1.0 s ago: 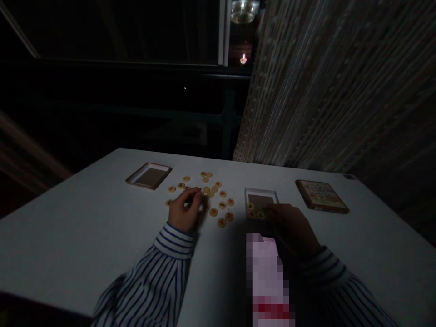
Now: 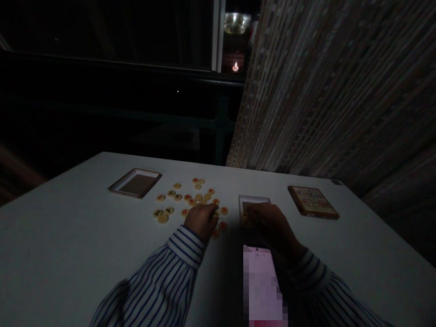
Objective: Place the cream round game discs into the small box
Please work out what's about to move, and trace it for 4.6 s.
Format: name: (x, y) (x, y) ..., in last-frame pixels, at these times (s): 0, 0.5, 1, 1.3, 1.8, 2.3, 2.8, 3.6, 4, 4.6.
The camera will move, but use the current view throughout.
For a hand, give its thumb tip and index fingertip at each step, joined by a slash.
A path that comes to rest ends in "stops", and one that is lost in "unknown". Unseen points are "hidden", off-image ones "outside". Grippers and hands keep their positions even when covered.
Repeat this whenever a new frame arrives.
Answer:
cream round game disc: (216, 212) (216, 211) (221, 210) (231, 214) (238, 218) (253, 214) (252, 216) stops
left hand: (215, 216)/(219, 208) (216, 214)/(219, 204) (222, 213)/(223, 203) (230, 218)/(231, 207) (237, 224)/(238, 212) (253, 219)/(253, 208) (250, 223)/(251, 212) (246, 220)/(248, 216) stops
right hand: (251, 213)/(249, 217) (255, 218)/(253, 221) (259, 218)/(254, 216) (258, 220)/(252, 218) (256, 220)/(251, 224) (261, 214)/(258, 212) (256, 220)/(253, 216) stops

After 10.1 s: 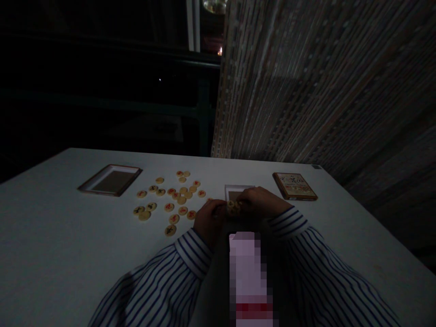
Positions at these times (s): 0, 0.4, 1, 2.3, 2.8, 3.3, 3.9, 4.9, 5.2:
cream round game disc: (152, 206) (152, 206) (152, 206) (152, 206) hidden hidden hidden (147, 197) (150, 193)
left hand: (224, 208)/(227, 205) (224, 208)/(227, 205) (224, 208)/(228, 206) (200, 192)/(200, 188) (146, 188)/(147, 186) (154, 205)/(153, 196) (155, 208)/(157, 199) (155, 198)/(152, 188) (158, 195)/(154, 185)
right hand: (244, 207)/(241, 206) (244, 208)/(240, 207) (245, 199)/(241, 200) (242, 186)/(236, 181) (224, 193)/(220, 189) (182, 196)/(183, 197) (168, 202)/(174, 203) (191, 194)/(188, 188) (211, 191)/(206, 185)

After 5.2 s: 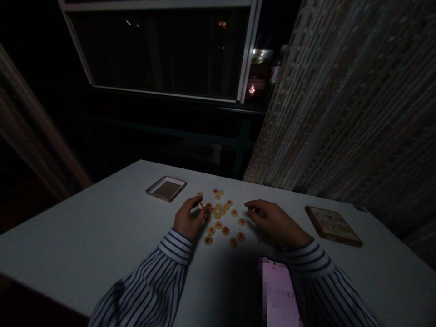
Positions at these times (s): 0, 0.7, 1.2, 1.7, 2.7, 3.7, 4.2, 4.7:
cream round game disc: (202, 204) (232, 206) (253, 206) (267, 210) (270, 222) stops
left hand: (205, 207)/(202, 198) (237, 209)/(233, 201) (256, 210)/(252, 201) (270, 214)/(265, 205) (271, 229)/(266, 220) stops
right hand: (250, 212)/(244, 206) (270, 216)/(263, 210) (280, 214)/(271, 207) (286, 211)/(277, 205) (278, 221)/(272, 221) (277, 220)/(269, 216) (277, 221)/(270, 218) (279, 223)/(271, 220)

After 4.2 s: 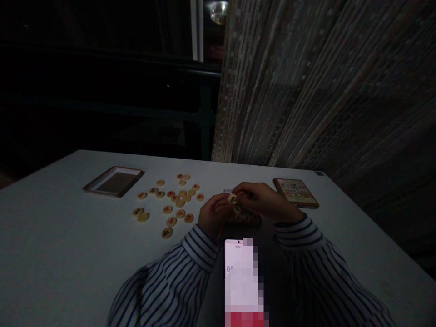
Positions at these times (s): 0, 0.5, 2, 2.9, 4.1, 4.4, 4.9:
cream round game disc: (232, 198) (233, 199) (231, 198) (235, 198) (244, 208) stops
left hand: (235, 205)/(230, 197) (235, 206)/(232, 198) (232, 200)/(228, 197) (229, 199)/(227, 199) (225, 200)/(224, 200) stops
right hand: (239, 199)/(232, 197) (241, 201)/(234, 199) (238, 202)/(230, 198) (236, 203)/(233, 197) (250, 208)/(248, 211) stops

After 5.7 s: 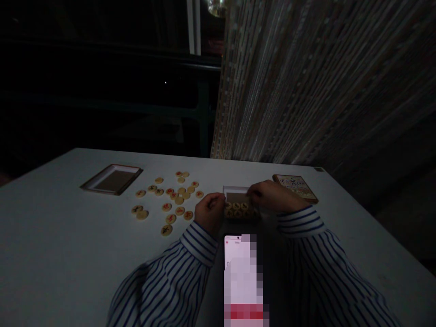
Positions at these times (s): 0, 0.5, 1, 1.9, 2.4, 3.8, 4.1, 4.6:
cream round game disc: (166, 230) (166, 230) (166, 230) (166, 230) (166, 230) (165, 229) (164, 220) (163, 212)
left hand: (226, 197)/(225, 197) (226, 196)/(225, 197) (225, 193)/(223, 194) (146, 172)/(147, 172) (130, 183)/(132, 182) (166, 234)/(162, 230) (164, 224)/(164, 218) (168, 217)/(168, 207)
right hand: (253, 196)/(248, 197) (252, 189)/(248, 191) (252, 180)/(245, 175) (245, 179)/(239, 168) (226, 190)/(222, 183) (195, 224)/(192, 215) (199, 221)/(194, 212) (209, 208)/(204, 201)

